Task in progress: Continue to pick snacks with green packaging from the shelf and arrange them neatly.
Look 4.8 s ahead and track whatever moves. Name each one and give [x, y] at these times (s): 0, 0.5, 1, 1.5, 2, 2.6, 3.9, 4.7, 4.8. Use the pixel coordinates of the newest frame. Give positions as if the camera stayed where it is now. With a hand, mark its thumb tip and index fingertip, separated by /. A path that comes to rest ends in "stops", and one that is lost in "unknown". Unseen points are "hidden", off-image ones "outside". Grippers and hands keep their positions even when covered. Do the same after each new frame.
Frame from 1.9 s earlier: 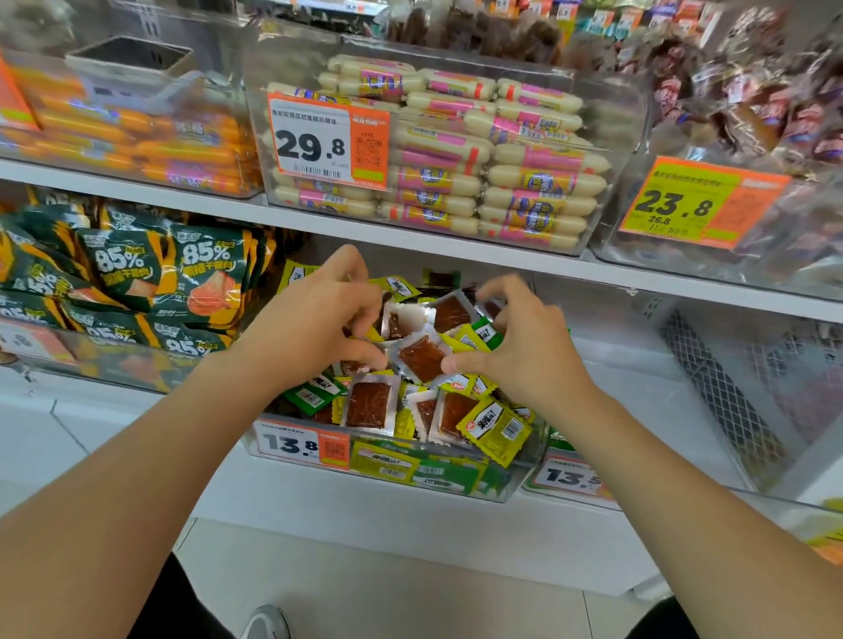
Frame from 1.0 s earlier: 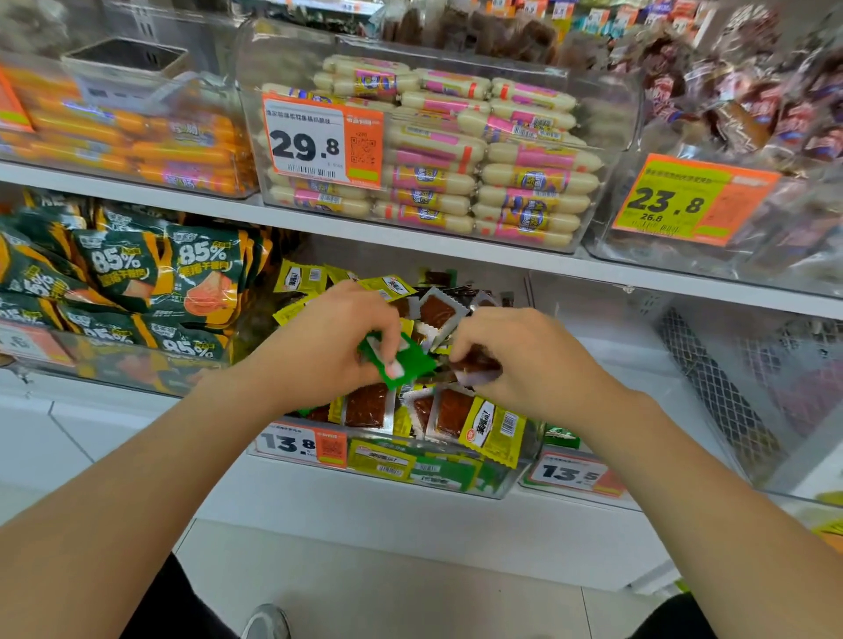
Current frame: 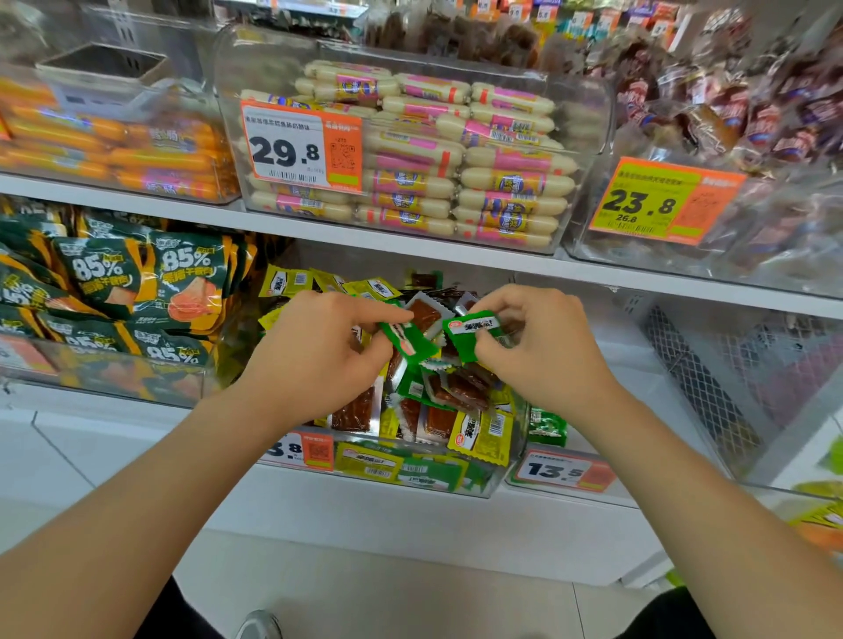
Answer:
stack of green snack packets: [411, 340] [408, 322] [381, 331] [395, 341] [370, 320] [364, 323] [312, 339] [366, 310] [372, 305]
left hand: [381, 326]/[415, 309] [398, 312]/[392, 262] [369, 320]/[377, 288] [383, 303]/[396, 317] [351, 321]/[354, 286] [235, 379]/[282, 358] [277, 353]/[273, 330] [292, 318]/[304, 290] [302, 320]/[312, 293]
right hand: [482, 332]/[468, 321] [438, 327]/[453, 312] [468, 345]/[483, 366] [429, 353]/[417, 338] [414, 364]/[426, 379] [363, 329]/[369, 303] [325, 341]/[304, 317] [365, 318]/[361, 308] [368, 314]/[364, 301]

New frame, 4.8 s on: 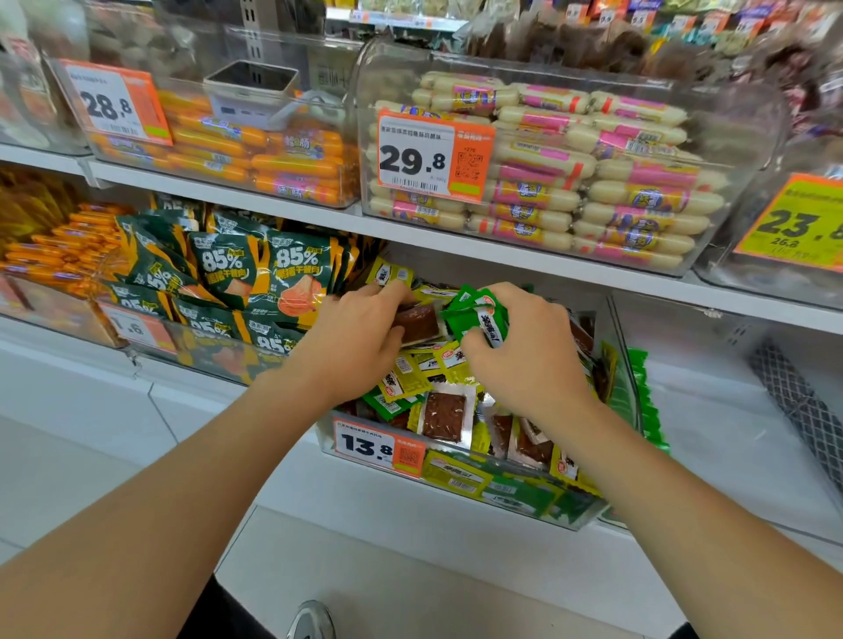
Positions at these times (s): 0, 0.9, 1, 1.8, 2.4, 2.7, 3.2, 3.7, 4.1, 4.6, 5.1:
stack of green snack packets: [477, 316] [494, 376] [495, 360] [461, 381] [560, 311] [526, 329] [527, 348] [504, 357] [476, 322] [449, 347] [483, 325]
left hand: [402, 324]/[413, 299] [401, 332]/[380, 359] [382, 318]/[353, 350] [433, 380]/[420, 329] [429, 349]/[422, 345] [442, 313]/[442, 314] [472, 357]/[478, 347] [463, 345]/[477, 333] [460, 305]/[476, 301] [444, 278]/[453, 297] [432, 326]/[431, 312]
right hand: [472, 325]/[468, 311] [483, 389]/[472, 361] [483, 374]/[481, 359] [455, 385]/[457, 387] [559, 312]/[557, 318] [525, 328]/[524, 340] [523, 342]/[541, 359] [502, 364]/[479, 321] [508, 336]/[494, 270] [495, 384]/[465, 331] [483, 337]/[501, 307]

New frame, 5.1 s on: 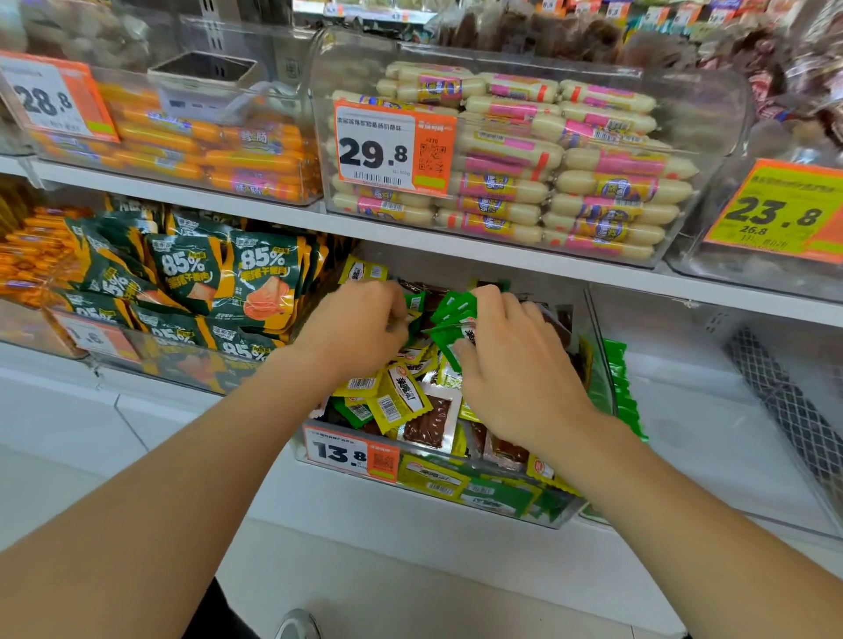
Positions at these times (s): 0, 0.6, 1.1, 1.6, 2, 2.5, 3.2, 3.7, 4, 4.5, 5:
stack of green snack packets: [454, 323] [466, 331] [472, 333] [473, 321] [512, 350] [673, 377] [630, 472] stops
green snack packet: [412, 307] [405, 326] [397, 325] hidden hidden hidden hidden hidden hidden hidden hidden
left hand: [405, 326]/[405, 311] [377, 342]/[427, 286] [387, 340]/[407, 287] [445, 317]/[460, 307] [491, 249]/[519, 305] [584, 357]/[601, 353] [634, 397]/[647, 415] [649, 419]/[640, 407] stops
right hand: [455, 336]/[473, 304] [462, 339]/[478, 330] [462, 342]/[473, 313] [486, 342]/[476, 287] [505, 384]/[505, 295] [653, 393]/[641, 341] [646, 491]/[597, 451] [632, 492]/[595, 455] [636, 497]/[614, 463] [622, 492]/[636, 481] [630, 500]/[651, 492]

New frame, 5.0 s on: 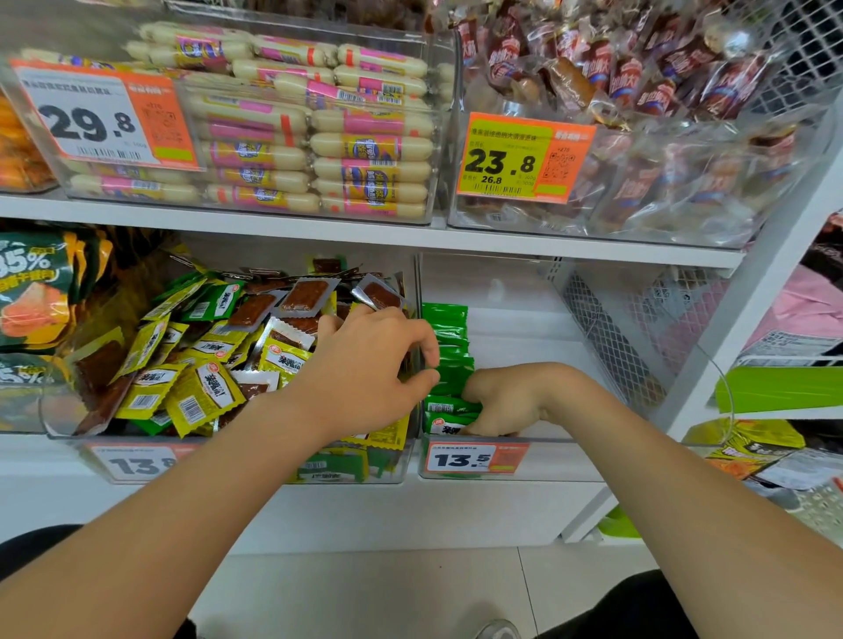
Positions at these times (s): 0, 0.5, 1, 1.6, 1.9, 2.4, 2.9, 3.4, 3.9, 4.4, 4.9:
stack of green snack packets: [450, 412] [449, 408] [468, 420] [467, 412] [450, 415] [439, 417] [448, 406] [448, 406] hidden hidden hidden
stack of green snack packets: [215, 302] [215, 302] [215, 302] [215, 302] [215, 302] [215, 302] [215, 302] [221, 301] [224, 304] [197, 327] [206, 359]
left hand: [443, 365]/[436, 357] [443, 365]/[436, 360] [435, 373]/[442, 378] [435, 378]/[460, 381] [434, 378]/[464, 377] [432, 381]/[457, 389] [299, 335]/[325, 341] [194, 310]/[190, 316] [173, 308]/[177, 316] [183, 333]/[174, 331] [190, 379]/[186, 343]
right hand: [458, 441]/[473, 429] [441, 430]/[440, 396] [515, 435]/[493, 399] [470, 431]/[472, 422] [472, 429]/[467, 422] [454, 429]/[446, 418] [381, 328]/[347, 324] [246, 310]/[229, 293] [201, 320]/[210, 266] [176, 299]/[199, 314] [212, 288]/[196, 266]

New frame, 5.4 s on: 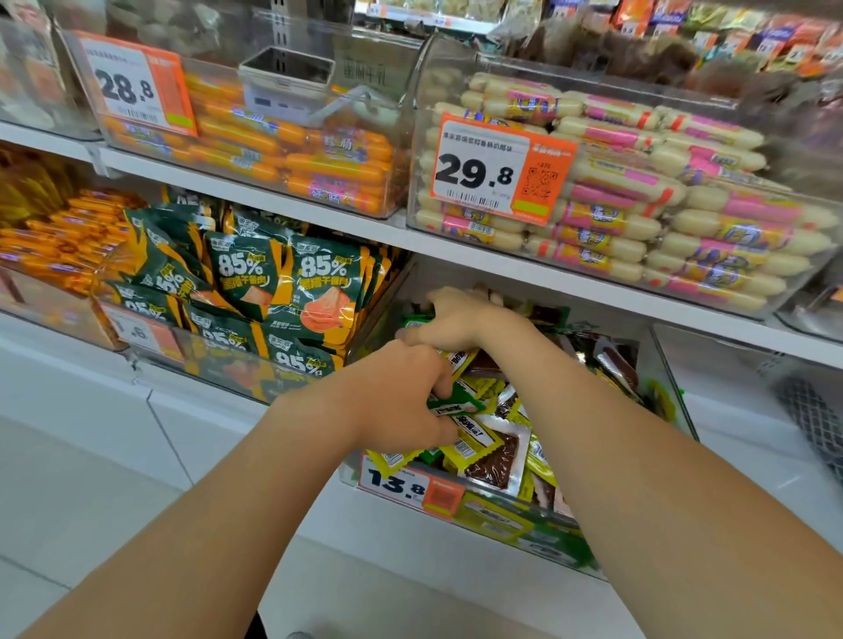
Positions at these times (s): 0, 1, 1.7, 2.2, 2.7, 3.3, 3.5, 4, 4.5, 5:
stack of green snack packets: [454, 401] [453, 395] [521, 365] [581, 364] [573, 392] [571, 394] [561, 401] [575, 375] [556, 372] [555, 384]
green snack packets with clear backs: [418, 319] [473, 342] [587, 357] [670, 352] hidden hidden hidden hidden hidden hidden
yellow snack packet: hidden hidden hidden hidden hidden hidden hidden [456, 331] [466, 326] [476, 349]
left hand: [452, 422]/[443, 397] [445, 398]/[448, 394] [529, 368]/[526, 361] [538, 350]/[550, 336] [535, 350]/[571, 334] [548, 362]/[582, 365] [570, 350]/[570, 372] [440, 353]/[437, 322] [446, 305]/[454, 310] [468, 335]/[466, 350]
right hand: [391, 335]/[426, 310] [491, 356]/[467, 312] [569, 353]/[598, 357] [626, 349]/[616, 352] [573, 415]/[575, 435] [535, 416]/[547, 345] [542, 426]/[540, 348] [579, 387]/[578, 349] [553, 380]/[554, 356] [549, 390]/[541, 351]

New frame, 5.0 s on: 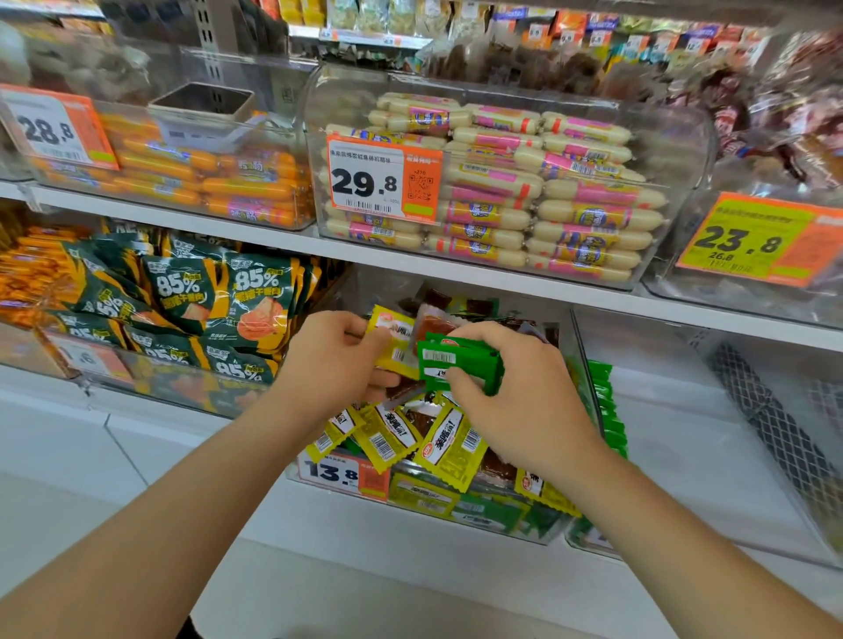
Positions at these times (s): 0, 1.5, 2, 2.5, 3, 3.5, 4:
stack of green snack packets: [458, 364] [364, 341] [388, 349] [379, 331] [464, 369] [574, 376] [684, 430]
green snack packet: hidden [441, 340] [442, 340] [460, 334] [487, 348] hidden hidden
left hand: [384, 329]/[385, 343] [364, 336]/[357, 311] [379, 362]/[370, 331] [372, 339]/[365, 312] [458, 357]/[465, 314] [573, 383]/[571, 336] [630, 424]/[625, 400]
right hand: [451, 369]/[443, 335] [463, 333]/[449, 316] [441, 353]/[451, 354] [456, 330]/[448, 316] [467, 361]/[460, 323] [569, 373]/[545, 346] [692, 447]/[702, 420]

